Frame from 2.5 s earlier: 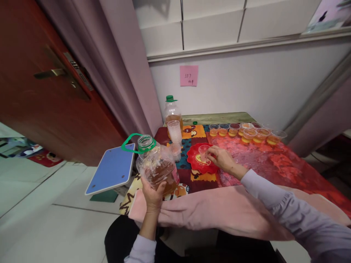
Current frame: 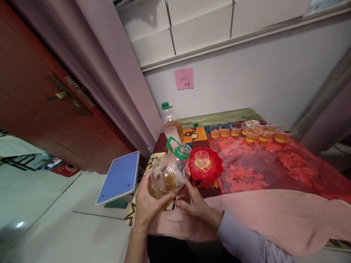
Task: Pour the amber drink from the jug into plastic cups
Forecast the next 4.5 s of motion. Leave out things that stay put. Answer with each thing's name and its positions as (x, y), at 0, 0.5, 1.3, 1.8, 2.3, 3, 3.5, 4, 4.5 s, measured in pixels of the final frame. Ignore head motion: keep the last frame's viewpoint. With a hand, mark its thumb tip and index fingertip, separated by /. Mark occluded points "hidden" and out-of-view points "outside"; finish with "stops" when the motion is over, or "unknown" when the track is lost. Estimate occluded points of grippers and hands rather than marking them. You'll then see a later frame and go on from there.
open plastic jug with green handle: (169, 173) (170, 179) (173, 180) stops
right hand: (174, 203)/(174, 184) (180, 195)/(175, 177) (186, 184)/(174, 181) (188, 181)/(173, 183) (189, 180)/(173, 183) stops

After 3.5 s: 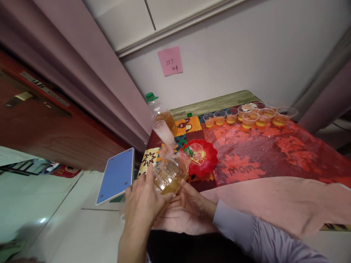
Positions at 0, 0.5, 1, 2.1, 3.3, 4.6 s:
open plastic jug with green handle: (166, 178) (166, 178) (166, 179) (166, 178) (167, 176) (150, 176)
left hand: (167, 188)/(151, 165) (166, 189)/(151, 164) (166, 189)/(151, 165) (167, 190)/(150, 165) (168, 188)/(151, 164) (161, 189)/(146, 176)
right hand: (181, 179)/(163, 185) (182, 178)/(162, 183) (182, 178)/(161, 184) (182, 179)/(161, 185) (181, 181)/(170, 180) (190, 159)/(192, 149)

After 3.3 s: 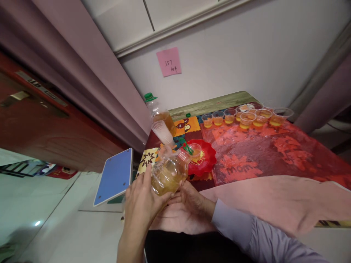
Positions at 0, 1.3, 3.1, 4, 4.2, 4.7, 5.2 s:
open plastic jug with green handle: (166, 176) (149, 176) (150, 175) stops
clear plastic cup: (195, 152) (192, 157) (231, 121) (232, 124) stops
clear plastic cup: hidden (167, 153) (167, 153) (167, 152) (167, 151) (167, 140) (195, 152)
left hand: (167, 188)/(150, 163) (159, 189)/(145, 176) (160, 187)/(147, 177) (162, 186)/(144, 175) stops
right hand: (180, 181)/(168, 179) (189, 158)/(191, 149) (226, 120)/(235, 112) (167, 156)/(164, 156) (167, 155)/(164, 154) (171, 144)/(171, 144) (200, 153)/(199, 153)

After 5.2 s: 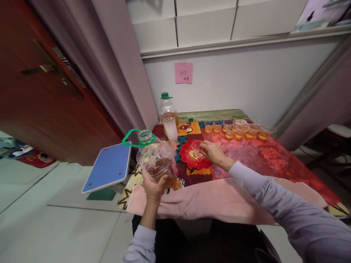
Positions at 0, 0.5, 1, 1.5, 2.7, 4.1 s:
open plastic jug with green handle: (157, 162) (154, 162) (153, 159) (165, 152) (167, 158) (171, 155)
left hand: (165, 173)/(149, 163) (165, 173)/(147, 163) (163, 173)/(145, 164) (171, 164)/(148, 151) (168, 167)/(154, 150) (172, 161)/(160, 145)
right hand: (201, 150)/(199, 151) (181, 153)/(180, 151) (166, 170)/(168, 156) (172, 168)/(168, 159) (178, 166)/(160, 170) (182, 162)/(161, 168)

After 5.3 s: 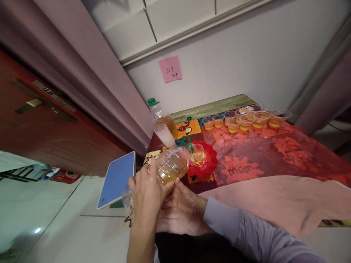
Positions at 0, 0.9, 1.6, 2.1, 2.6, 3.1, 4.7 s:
right hand: (178, 177)/(158, 186) (178, 177)/(159, 187) (179, 177)/(157, 186) (177, 176)/(156, 185) (178, 177)/(159, 186) (177, 176)/(157, 186) (172, 184)/(161, 178)

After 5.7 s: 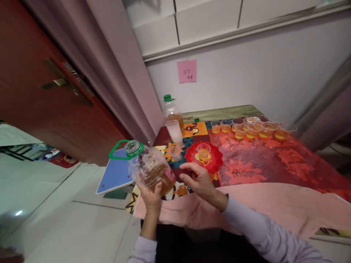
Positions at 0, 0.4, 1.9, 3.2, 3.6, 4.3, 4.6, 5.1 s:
open plastic jug with green handle: (152, 170) (152, 169) hidden (153, 168) (153, 168) (155, 165) (170, 162) (172, 164)
clear plastic cup: (203, 153) (203, 151) (226, 132) stops
clear plastic cup: (175, 152) (175, 152) (175, 152) (197, 147) (202, 154) stops
right hand: (180, 172)/(179, 167) (199, 155)/(204, 142) (218, 129)/(225, 124) (198, 150)/(199, 152) (202, 156)/(202, 154) (168, 183)/(169, 163) (174, 183)/(171, 167) (180, 175)/(170, 171)

